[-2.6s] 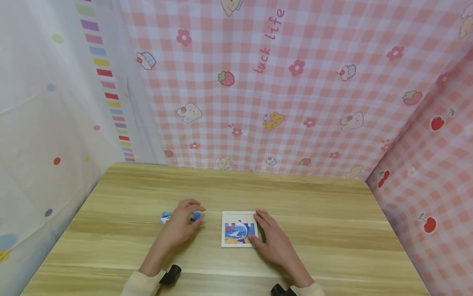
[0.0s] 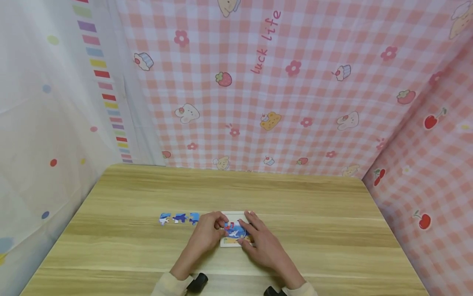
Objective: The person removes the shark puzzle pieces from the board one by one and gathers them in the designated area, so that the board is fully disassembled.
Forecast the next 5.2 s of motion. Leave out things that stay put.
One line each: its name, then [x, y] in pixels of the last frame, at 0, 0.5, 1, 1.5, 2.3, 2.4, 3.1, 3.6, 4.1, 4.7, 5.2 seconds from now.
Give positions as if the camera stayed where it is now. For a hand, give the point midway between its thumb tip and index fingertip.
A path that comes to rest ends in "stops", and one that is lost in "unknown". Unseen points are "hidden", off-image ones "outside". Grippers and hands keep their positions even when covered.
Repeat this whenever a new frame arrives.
blue puzzle piece with red coral: [229, 228] [229, 227] [223, 224] [207, 222] [179, 221] [174, 222] [162, 232] stops
left hand: [227, 225] [227, 223] [219, 220] [205, 218] [177, 218] [174, 219] [163, 228] [162, 227] [162, 224] [188, 215] [214, 214]

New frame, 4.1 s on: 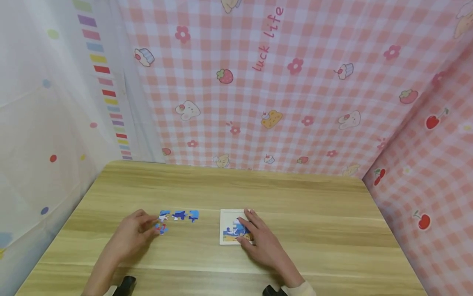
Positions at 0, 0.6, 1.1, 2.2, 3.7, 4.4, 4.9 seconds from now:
white and light blue puzzle piece: [238, 227] [238, 227] [238, 227] [239, 227] [239, 227] [222, 223] [208, 219]
left hand: [161, 222] [188, 213] [214, 212] [236, 224] [235, 222] [220, 221] [207, 217]

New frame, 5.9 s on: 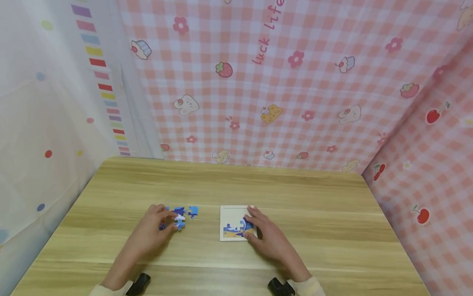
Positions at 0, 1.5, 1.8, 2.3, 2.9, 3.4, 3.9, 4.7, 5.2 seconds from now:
left hand: [179, 218] [196, 214] [210, 214] [231, 217] [240, 220] [240, 223] [241, 222] [241, 222] [242, 218]

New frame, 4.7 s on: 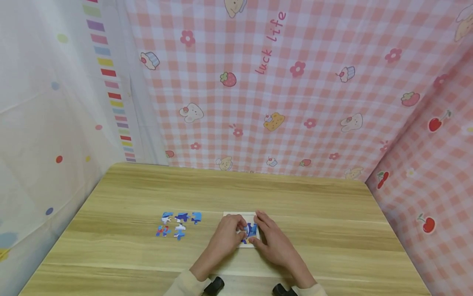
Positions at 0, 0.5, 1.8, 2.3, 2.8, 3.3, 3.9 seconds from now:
blue puzzle piece with dark blue curve: [251, 229] [251, 229] [246, 231] [234, 231] [223, 225] stops
left hand: [244, 227] [245, 224] [241, 226] [231, 226] [218, 224] [219, 227] [222, 225]

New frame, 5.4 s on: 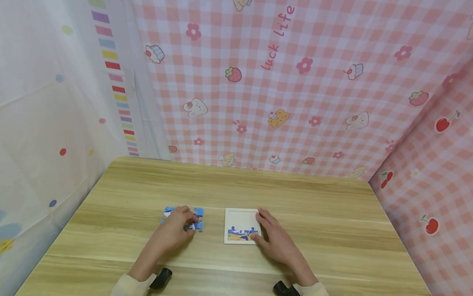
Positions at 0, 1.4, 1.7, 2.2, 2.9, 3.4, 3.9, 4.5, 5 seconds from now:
left hand: [197, 223] [226, 224] [232, 227] stops

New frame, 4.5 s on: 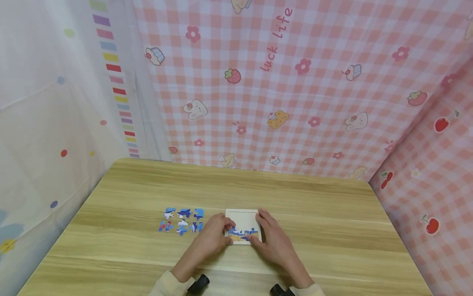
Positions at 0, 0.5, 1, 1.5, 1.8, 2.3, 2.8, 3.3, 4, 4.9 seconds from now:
blue and sandy yellow corner puzzle piece: [233, 234] [232, 235] [231, 235] [231, 234] [228, 233] [210, 231] [188, 230] [171, 232] [159, 240] [161, 241]
left hand: [233, 231] [232, 230] [230, 227] [230, 231] [227, 227] [210, 225] [190, 225] [174, 227] [164, 236] [163, 238]

